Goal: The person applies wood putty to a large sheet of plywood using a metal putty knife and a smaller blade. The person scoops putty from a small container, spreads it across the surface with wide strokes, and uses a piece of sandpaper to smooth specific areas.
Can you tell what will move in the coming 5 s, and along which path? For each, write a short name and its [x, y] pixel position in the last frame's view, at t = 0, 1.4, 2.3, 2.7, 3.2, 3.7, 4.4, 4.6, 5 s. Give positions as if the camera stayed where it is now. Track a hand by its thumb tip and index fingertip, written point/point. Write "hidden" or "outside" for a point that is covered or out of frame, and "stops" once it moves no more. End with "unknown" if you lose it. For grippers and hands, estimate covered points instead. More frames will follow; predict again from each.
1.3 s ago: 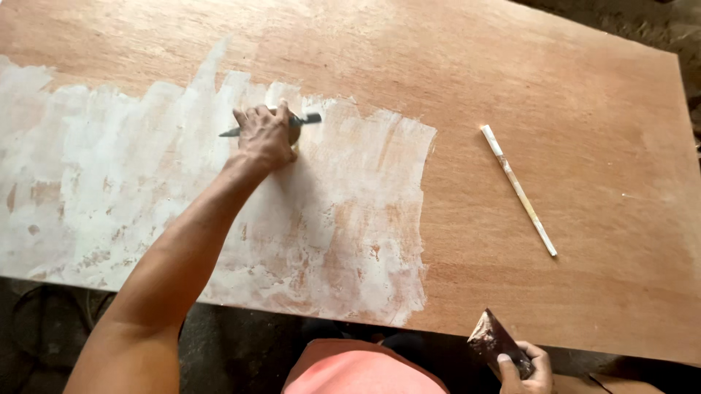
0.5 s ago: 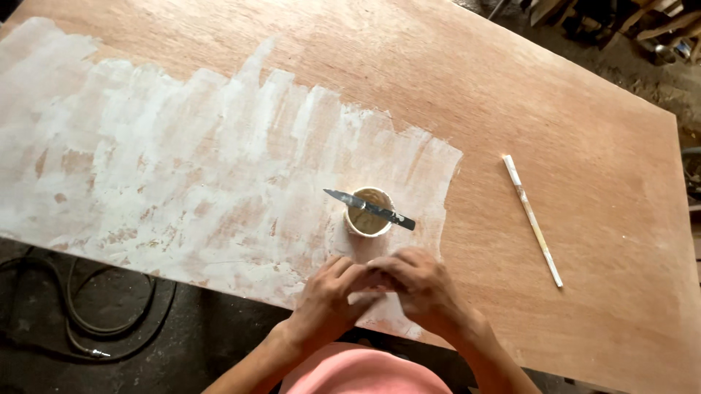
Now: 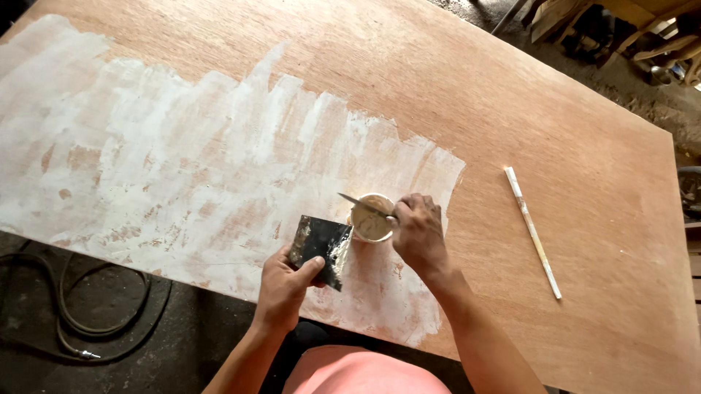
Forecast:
small putty cup: [372, 218] [372, 218] [377, 217] [391, 227] [388, 222] stops
narrow metal knife blade: [378, 212] [407, 231] [396, 225] [411, 225] [406, 242] [440, 229] [482, 219] [508, 233] [502, 257]
square metal putty scraper: [320, 251] [338, 220] [350, 165] [374, 166] [361, 167] [330, 161] [408, 284] [427, 300] [438, 294]
left hand: [319, 256]/[321, 252] [331, 214]/[337, 217] [339, 176]/[354, 177] [369, 177]/[382, 183] [357, 174]/[370, 181] [322, 181]/[336, 184] [404, 307]/[409, 301] [424, 320]/[430, 318] [440, 315]/[440, 311]
right hand: [393, 217]/[397, 217] [416, 242]/[414, 238] [411, 229]/[414, 232] [422, 230]/[427, 240] [422, 251]/[427, 250] [464, 245]/[463, 243] [502, 247]/[497, 235] [520, 251]/[515, 241] [522, 278]/[516, 268]

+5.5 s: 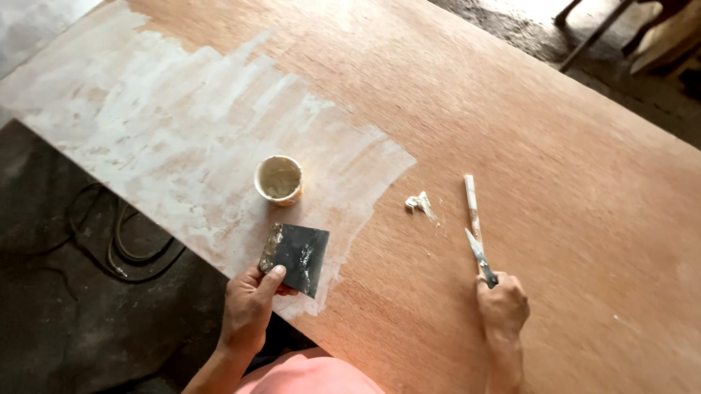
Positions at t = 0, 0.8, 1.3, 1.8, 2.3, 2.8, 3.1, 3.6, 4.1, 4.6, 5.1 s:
narrow metal knife blade: [482, 260] [344, 135] stops
square metal putty scraper: [295, 258] [295, 280] [407, 274] [446, 223] [413, 228] [414, 239] [439, 164] [382, 269] [370, 322] [385, 303] [338, 325]
putty-stained wooden stick: [479, 243] [336, 123] stops
left hand: [280, 268]/[292, 271] [279, 282]/[282, 280] [292, 239]/[253, 198] [308, 196]/[284, 150] [306, 211]/[285, 153] [309, 212]/[287, 154] [306, 213]/[285, 155] [305, 210]/[283, 153] [302, 228]/[272, 173] [294, 244]/[266, 185] [293, 242]/[265, 184]
right hand: [478, 274]/[493, 274] [320, 228]/[309, 197] [413, 275]/[412, 263] [448, 225]/[447, 218] [425, 221]/[412, 216] [424, 220]/[423, 229] [435, 155]/[438, 173] [391, 259]/[381, 248] [374, 323]/[368, 311] [387, 288]/[383, 289] [352, 319]/[336, 305]

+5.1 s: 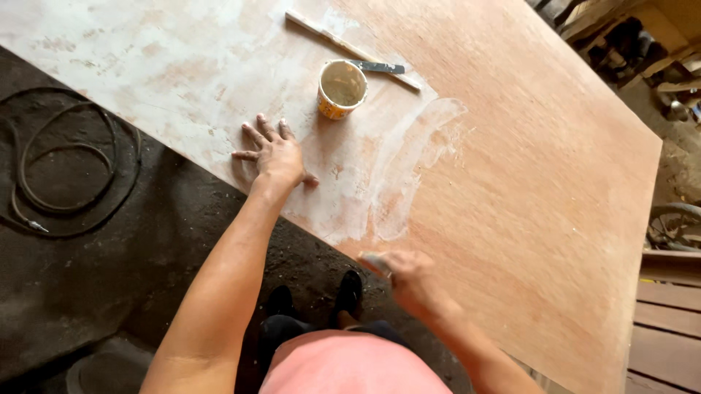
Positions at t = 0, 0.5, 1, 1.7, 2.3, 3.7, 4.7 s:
square metal putty scraper: [377, 264] [407, 259] [383, 278] [358, 245] [411, 292] [442, 235] [417, 243]
left hand: [317, 186]/[280, 121] [318, 188]/[281, 123] [317, 188]/[282, 122] [318, 191]/[282, 126] [318, 195]/[281, 129] [333, 210]/[285, 149] [324, 213]/[294, 165]
right hand: [390, 257]/[373, 246] [406, 261]/[395, 251] [395, 280]/[375, 266] [372, 259]/[353, 244] [416, 305]/[405, 285] [452, 239]/[436, 235] [407, 250]/[414, 258]

